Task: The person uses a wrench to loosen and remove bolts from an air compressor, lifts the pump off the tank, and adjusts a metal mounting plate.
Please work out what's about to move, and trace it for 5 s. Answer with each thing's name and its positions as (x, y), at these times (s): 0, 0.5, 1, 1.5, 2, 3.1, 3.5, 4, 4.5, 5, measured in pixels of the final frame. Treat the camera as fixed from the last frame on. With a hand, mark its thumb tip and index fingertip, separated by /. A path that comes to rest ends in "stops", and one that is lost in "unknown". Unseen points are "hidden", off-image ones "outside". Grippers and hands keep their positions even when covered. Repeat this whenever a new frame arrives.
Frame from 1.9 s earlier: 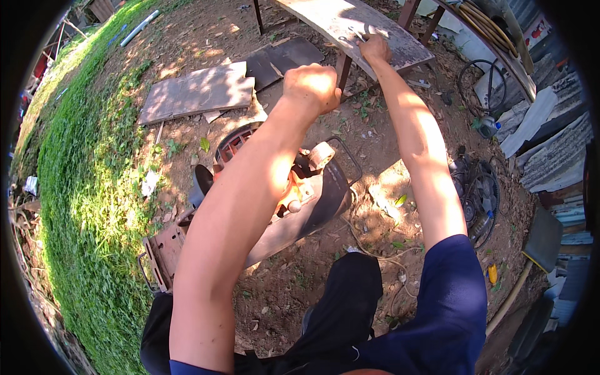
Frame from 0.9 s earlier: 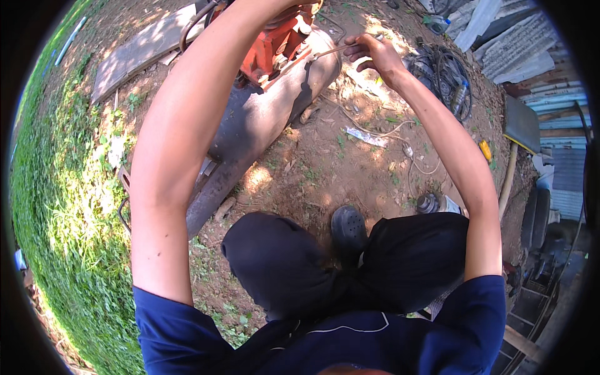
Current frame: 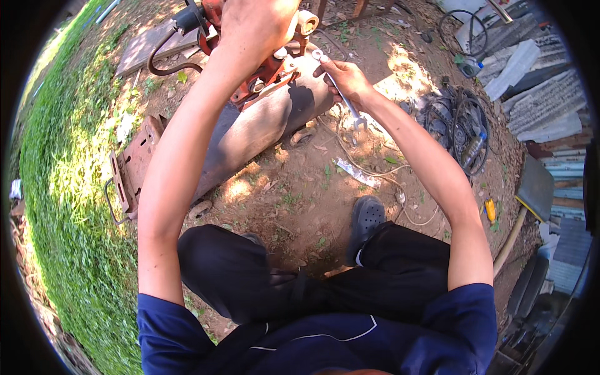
silver combination wrench: (339, 90) (290, 67) (294, 68) (308, 107) (305, 108) (306, 100) (313, 66) (330, 47) (320, 87) (307, 102)
left hand: (297, 12)/(295, 3) (296, 113)/(303, 102) (291, 94)/(279, 80) (286, 88)/(284, 74) (288, 88)/(290, 74) (269, 101)/(272, 82) (267, 100)/(271, 83) (273, 105)/(276, 84) (287, 91)/(282, 69) (281, 93)/(287, 63)
right hand: (320, 62)/(317, 78) (299, 69)/(297, 67) (312, 67)/(307, 61) (295, 81)/(292, 89) (297, 84)/(293, 101) (306, 91)/(306, 108) (331, 54)/(342, 64) (347, 31)/(352, 46) (328, 100)/(327, 106) (307, 111)/(300, 119)

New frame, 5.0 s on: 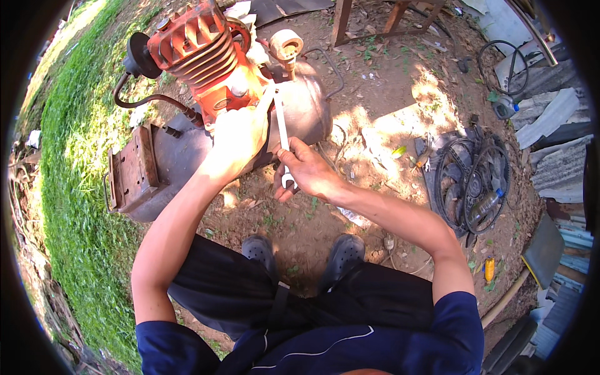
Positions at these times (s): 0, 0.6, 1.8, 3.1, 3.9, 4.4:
silver combination wrench: (283, 137) (269, 137) (316, 100) (272, 136) (320, 98) (327, 50)
left hand: (259, 122)/(268, 89) (261, 120)/(265, 98) (258, 120)/(259, 97) (263, 112)/(273, 90) (256, 121)/(267, 103) (264, 118)/(266, 106)
right hand: (278, 149)/(275, 153) (259, 147)/(253, 155) (355, 107)/(343, 106) (268, 161)/(264, 174) (353, 102)/(353, 118) (365, 25)/(362, 42)

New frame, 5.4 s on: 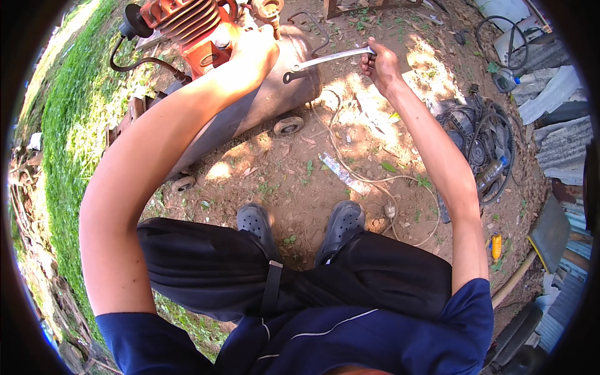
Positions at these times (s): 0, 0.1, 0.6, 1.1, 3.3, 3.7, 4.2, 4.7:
silver combination wrench: (334, 57) (338, 58) (327, 51) (312, 43) (318, 61) (315, 65) (306, 70) (307, 68)
left hand: (267, 44)/(264, 46) (272, 46)/(269, 44) (263, 51)/(263, 47) (272, 50)/(273, 47) (267, 50)/(264, 42) (264, 52)/(262, 43) (260, 53)/(256, 44) (260, 55)/(253, 44)
right hand: (371, 39)/(364, 48) (373, 40)/(366, 49) (363, 29)/(356, 40) (330, 4)/(327, 22) (333, 16)/(331, 35) (330, 20)/(326, 40) (323, 24)/(320, 46) (325, 21)/(320, 43)

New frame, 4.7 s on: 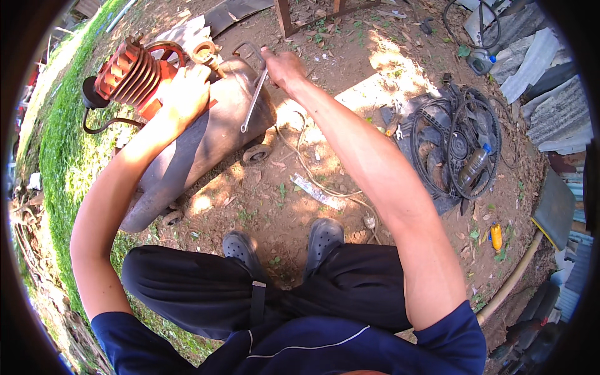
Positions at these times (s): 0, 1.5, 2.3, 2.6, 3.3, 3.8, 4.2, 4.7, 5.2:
silver combination wrench: (254, 99) (276, 81) (288, 69) (289, 73) (279, 96) (269, 79) (287, 47) outside hidden
left hand: (207, 97)/(199, 88) (210, 96)/(200, 84) (213, 89)/(210, 83) (206, 99)/(208, 92) (193, 84)/(193, 81) (233, 25)/(231, 28) (238, 33)/(242, 38) (248, 20)/(250, 37) (256, 26)/(252, 38)
right hand: (261, 49)/(262, 71) (286, 34)/(287, 55) (274, 33)/(282, 51) (267, 36)/(277, 52) (241, 63)/(251, 72) (233, 46)/(238, 55) (245, 29)/(243, 28) outside outside

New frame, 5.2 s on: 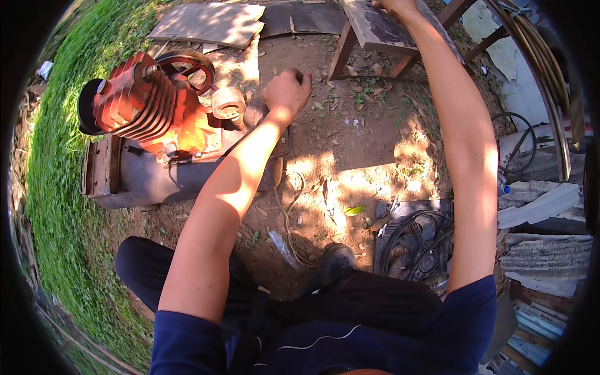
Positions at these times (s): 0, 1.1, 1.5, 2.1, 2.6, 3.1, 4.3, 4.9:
silver combination wrench: hidden (210, 99) (185, 136) (187, 135) (188, 134) hidden (259, 40) hidden
orange finned compressor pump: (153, 108) (151, 121) (168, 113) (181, 102) (172, 101) (173, 102) (170, 99) (177, 98)
left hand: (309, 74)/(298, 80) (74, 91)/(68, 93) (121, 113)/(128, 121) (112, 95)/(150, 65) (109, 90)/(152, 63) (110, 95)/(139, 71) (98, 101)/(130, 75) (102, 105)/(138, 83)
right hand: (372, 3)/outside (143, 112)/(136, 78) (135, 121)/(130, 74) (138, 91)/(144, 66) (128, 84)/(133, 67) (127, 104)/(144, 80) (209, 85)/(212, 71) (222, 109)/(230, 94)

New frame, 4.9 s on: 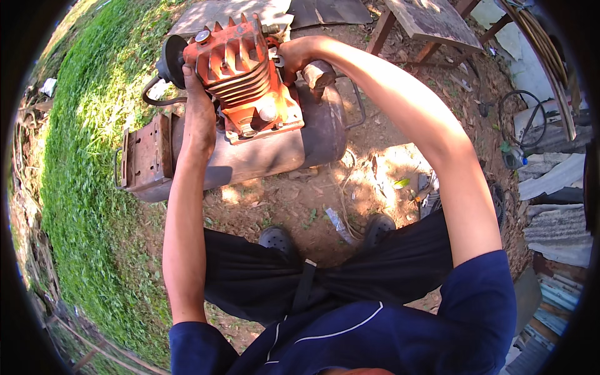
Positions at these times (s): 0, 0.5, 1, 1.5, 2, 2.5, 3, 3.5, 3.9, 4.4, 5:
silver combination wrench: hidden hidden hidden (331, 120) (323, 115) (294, 116) (292, 113) (330, 162) (316, 273) (273, 291) (244, 107)
orange finned compressor pump: (239, 78) (239, 89) (241, 87) (247, 87) (252, 88) (242, 84) (243, 86) (263, 98) stops
left hand: (180, 68)/(208, 57) (178, 90)/(202, 78) (174, 79)/(200, 91) (203, 82)/(220, 102) (236, 85)/(240, 103) (226, 82)/(230, 90) (235, 87)/(236, 95) (231, 139)/(227, 138) (232, 139)/(229, 128) (221, 124)/(231, 114) (236, 101)/(239, 105)
right hand: (290, 87)/(293, 75) (285, 85)/(279, 83) (300, 43)/(308, 51) (276, 37)/(293, 82) (287, 46)/(292, 88) (288, 51)/(281, 76) (290, 50)/(283, 75) (333, 65)/(326, 97) (331, 184)/(309, 205) (295, 222)/(279, 230) (227, 118)/(241, 114)

